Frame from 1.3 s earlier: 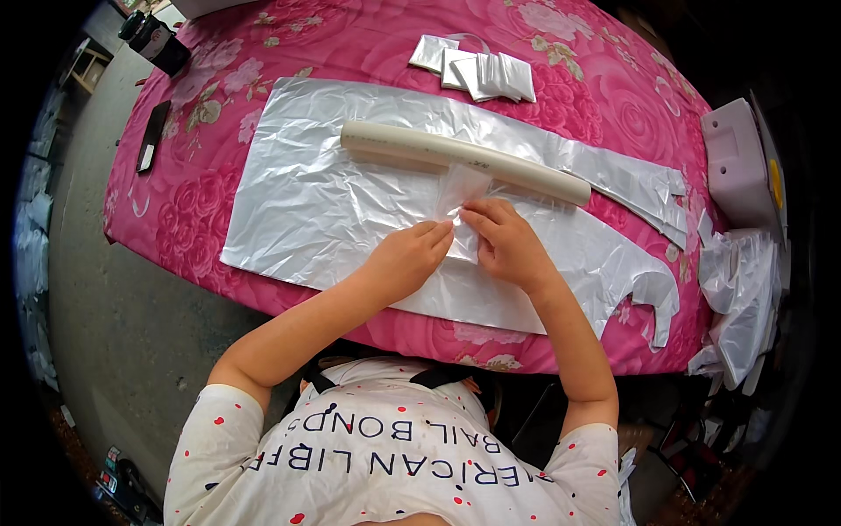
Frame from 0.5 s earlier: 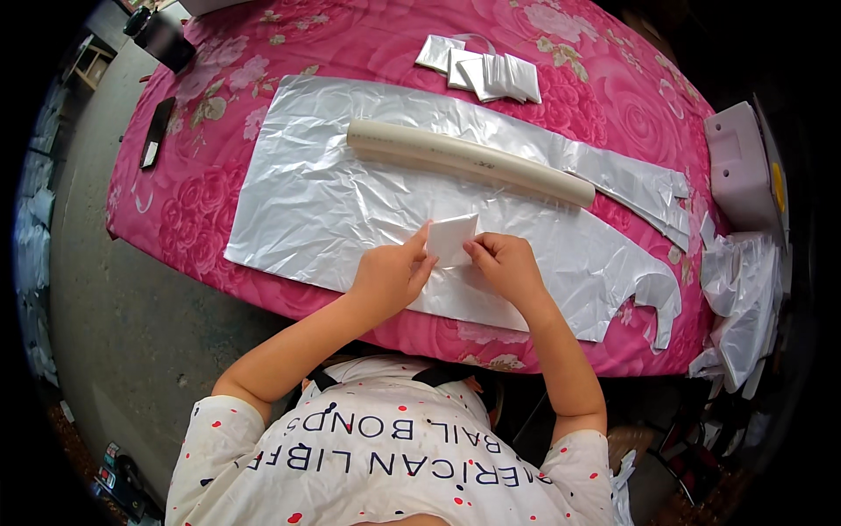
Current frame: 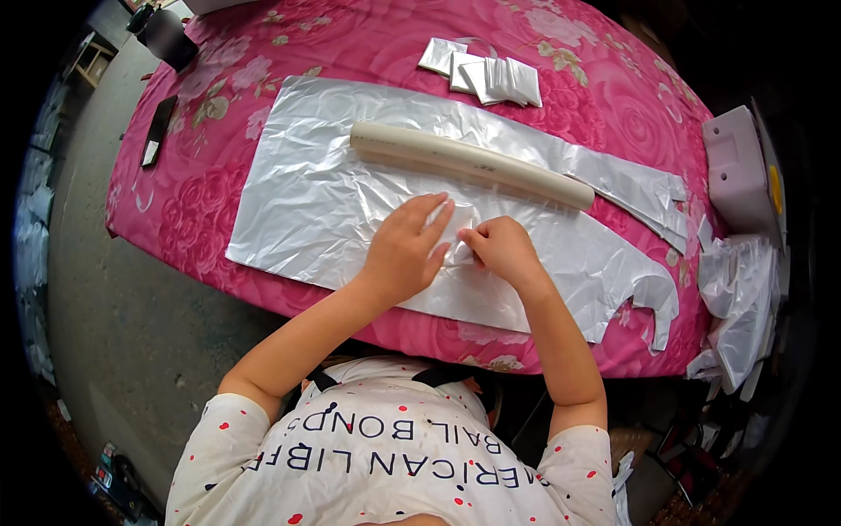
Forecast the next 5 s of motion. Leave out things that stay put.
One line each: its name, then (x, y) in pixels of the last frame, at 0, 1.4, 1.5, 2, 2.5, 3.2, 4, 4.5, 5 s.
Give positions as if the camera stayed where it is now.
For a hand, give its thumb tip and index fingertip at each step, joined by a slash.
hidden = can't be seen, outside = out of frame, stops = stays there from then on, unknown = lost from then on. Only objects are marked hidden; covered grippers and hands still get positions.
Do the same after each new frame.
cream plastic pipe: (473, 160) (473, 160) (473, 160) (473, 160) (466, 162) (528, 260) (534, 261) (550, 266) (521, 259)
folded white plastic bag: (453, 239) (340, 324) (350, 326) (528, 82) (537, 93) stops
white plastic bag with handles: (398, 192) (398, 192) (398, 192) (398, 192) (398, 192) (398, 192) (489, 222) (453, 222) (420, 204)
left hand: (444, 245)/(452, 197) (345, 345)/(356, 348) (344, 363)/(348, 359) (358, 331)/(359, 298) (373, 329)/(378, 300) (515, 312)/(536, 263) (526, 318)/(544, 273) (439, 264)/(443, 265) (306, 196)/(315, 184)
right hand: (463, 233)/(473, 256) (325, 352)/(319, 297) (340, 349)/(324, 316) (545, 75)/(540, 75) (523, 181)/(531, 142) (525, 291)/(541, 258) (653, 300)/(657, 310) (478, 366)/(487, 347) (483, 359)/(499, 362)

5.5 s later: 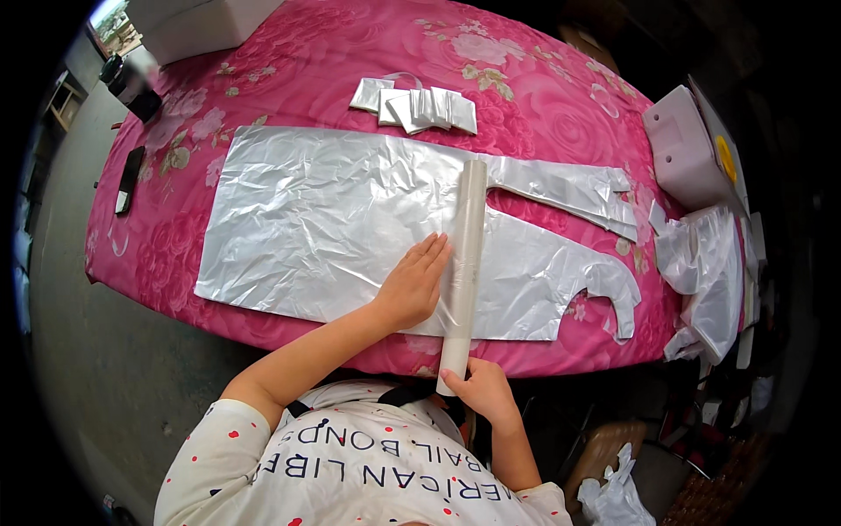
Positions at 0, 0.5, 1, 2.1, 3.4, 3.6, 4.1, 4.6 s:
cream plastic pipe: (465, 274) (460, 271) (460, 271) (462, 270) (260, 238) (237, 222) (268, 230) (339, 256)
white plastic bag with handles: (368, 230) (388, 231) (395, 226) (363, 216) (275, 224) (254, 216) (289, 202) (356, 224)
left hand: (438, 281)/(447, 245) (440, 287)/(442, 249) (439, 287)/(445, 251) (435, 151)/(449, 174) (234, 327)/(219, 297) (244, 329)/(212, 306) (246, 356)/(293, 326) (306, 328)/(343, 325)
right hand: (443, 372)/(452, 373) (470, 193)/(465, 217) (633, 177)/(628, 160) (476, 282)/(474, 259) (254, 257)/(232, 229) (207, 231)/(196, 202) (236, 182)/(249, 169) (319, 222)/(332, 211)

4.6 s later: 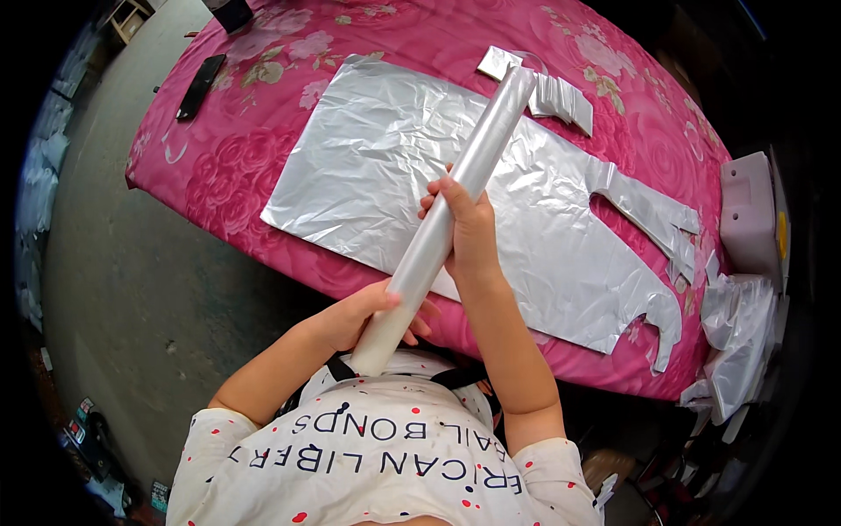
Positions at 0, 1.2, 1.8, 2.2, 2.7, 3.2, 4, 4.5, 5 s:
cream plastic pipe: (444, 217) (397, 295) (446, 259) (497, 217) (510, 229) (516, 262) (526, 164) stops
white plastic bag with handles: (461, 188) (482, 232) (504, 209) (509, 190) (503, 210) (493, 228) (481, 254) (474, 297) (478, 281)
left hand: (404, 287)/(431, 290) (355, 344)/(354, 334) (412, 268)/(431, 236) (439, 324)/(472, 255) (465, 350)/(483, 288) (457, 347)/(486, 293) (433, 348)/(464, 335) (446, 328)/(463, 321) (451, 283)/(479, 254)
right hand: (444, 176)/(448, 168) (552, 180)/(550, 187) (575, 158)/(572, 163) (556, 147)/(556, 146) (523, 261)/(526, 228) (541, 296)/(544, 263) (515, 259)/(501, 232) (489, 296)/(475, 271) (496, 276)/(491, 262)

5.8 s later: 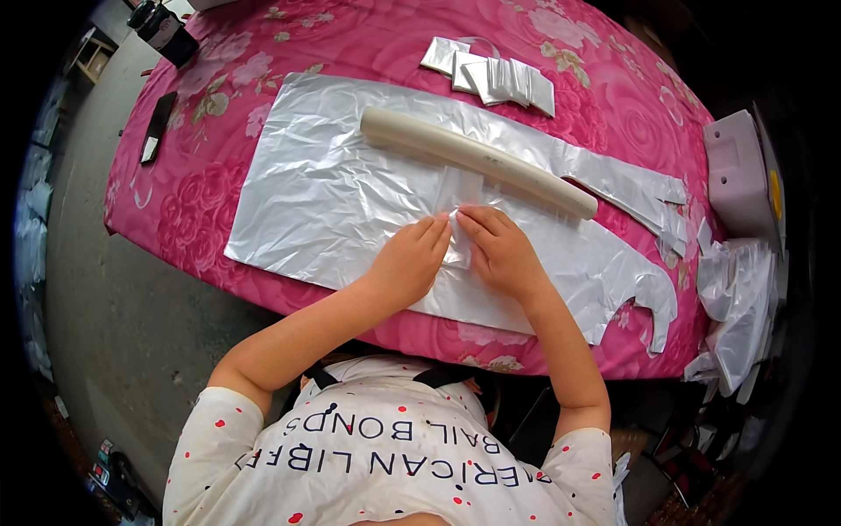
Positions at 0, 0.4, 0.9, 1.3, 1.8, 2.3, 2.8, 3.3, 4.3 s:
cream plastic pipe: (481, 158) (481, 158) (481, 158) (481, 158) (481, 158) (481, 158) (481, 158) (481, 158) (531, 260)
white plastic bag with handles: (456, 224) (442, 268) (444, 230) (448, 230) (447, 232) (355, 304) (380, 301) (546, 91) (559, 95)
left hand: (434, 262)/(449, 225) (413, 292)/(437, 271) (429, 239)/(414, 191) (462, 261)/(454, 193) (446, 272)/(428, 205) (348, 344)/(364, 343) (366, 349)/(372, 330) (365, 328)/(377, 307) (526, 319)/(542, 267)
right hand: (473, 245)/(463, 220) (466, 282)/(444, 270) (464, 235)/(464, 247) (463, 233)/(467, 249) (469, 250)/(480, 231) (340, 324)/(346, 265) (405, 283)/(407, 272) (541, 108)/(556, 103) (637, 290)/(647, 279)

